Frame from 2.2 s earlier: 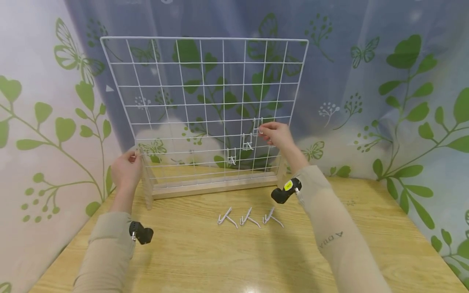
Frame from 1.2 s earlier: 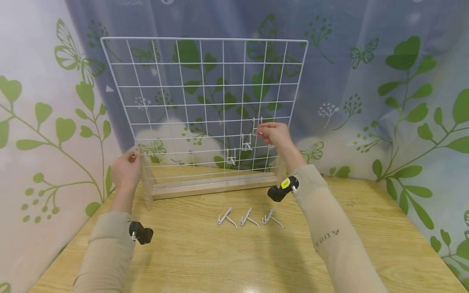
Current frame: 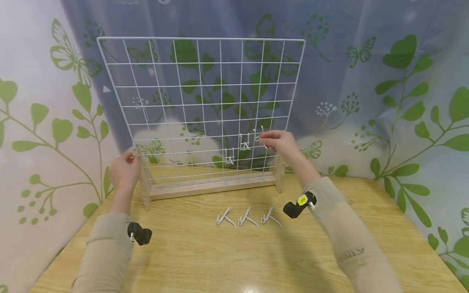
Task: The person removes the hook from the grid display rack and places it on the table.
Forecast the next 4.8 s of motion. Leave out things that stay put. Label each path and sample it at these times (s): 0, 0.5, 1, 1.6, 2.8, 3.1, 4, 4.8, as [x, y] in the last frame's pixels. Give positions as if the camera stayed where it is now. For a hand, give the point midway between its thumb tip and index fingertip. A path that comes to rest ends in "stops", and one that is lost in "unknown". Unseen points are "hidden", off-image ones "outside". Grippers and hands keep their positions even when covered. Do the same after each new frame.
white metal hook: [259, 137] [261, 153] [267, 161] [274, 171] [293, 189] [293, 193] [292, 207] [289, 214]
right hand: [260, 139] [263, 156] [269, 163] [277, 172] [294, 188] [295, 193] [293, 205] [290, 211]

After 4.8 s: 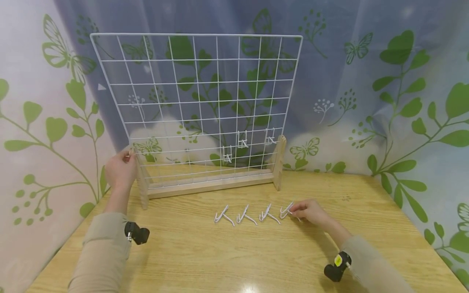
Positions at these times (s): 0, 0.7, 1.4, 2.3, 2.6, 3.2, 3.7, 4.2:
right hand: [288, 208] [288, 210] [289, 201] [289, 176] [289, 169] [289, 154] [287, 144] [280, 138]

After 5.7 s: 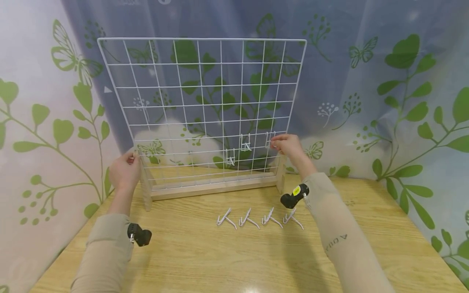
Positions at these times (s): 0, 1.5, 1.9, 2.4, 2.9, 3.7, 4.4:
white metal hook: [271, 141] [275, 148] [276, 159] [279, 170] [279, 183] [258, 210] [251, 226]
right hand: [270, 141] [276, 151] [278, 161] [282, 172] [281, 185] [263, 210] [255, 225]

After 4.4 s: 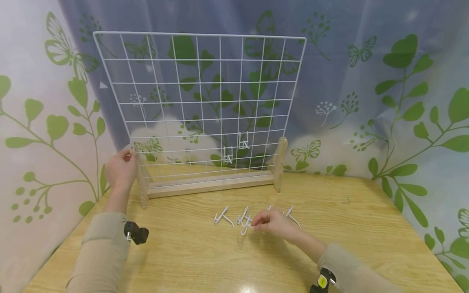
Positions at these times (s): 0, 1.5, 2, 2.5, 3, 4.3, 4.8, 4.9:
white metal hook: [248, 225] [243, 237] stops
right hand: [252, 223] [247, 234] [248, 234] [251, 219] [253, 205] [262, 161] [262, 148] [260, 146]

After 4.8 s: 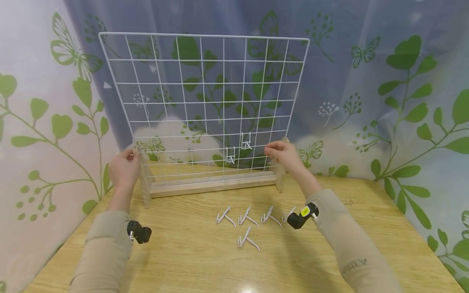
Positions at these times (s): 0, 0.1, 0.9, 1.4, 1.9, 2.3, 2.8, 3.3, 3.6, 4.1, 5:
white metal hook: [246, 142] [246, 142] [246, 142] [246, 141] [246, 142] [248, 137] [251, 139] [254, 146] [255, 153] [258, 163] [263, 185]
right hand: [264, 148] [263, 146] [252, 141] [246, 142] [247, 142] [251, 139] [253, 141] [257, 148] [258, 154] [260, 164] [267, 186]

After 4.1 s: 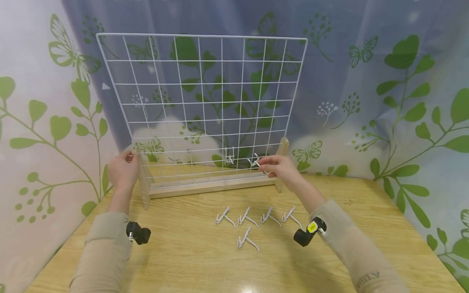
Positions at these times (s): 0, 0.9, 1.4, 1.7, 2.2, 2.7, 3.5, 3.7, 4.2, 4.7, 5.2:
white metal hook: [256, 163] [262, 185] [266, 193] [268, 201] [269, 213] [268, 224] [267, 234] [267, 234] [267, 235] stops
right hand: [259, 164] [266, 186] [270, 195] [272, 200] [273, 212] [273, 222] [271, 231] [271, 231] [271, 231] [271, 231] [272, 220]

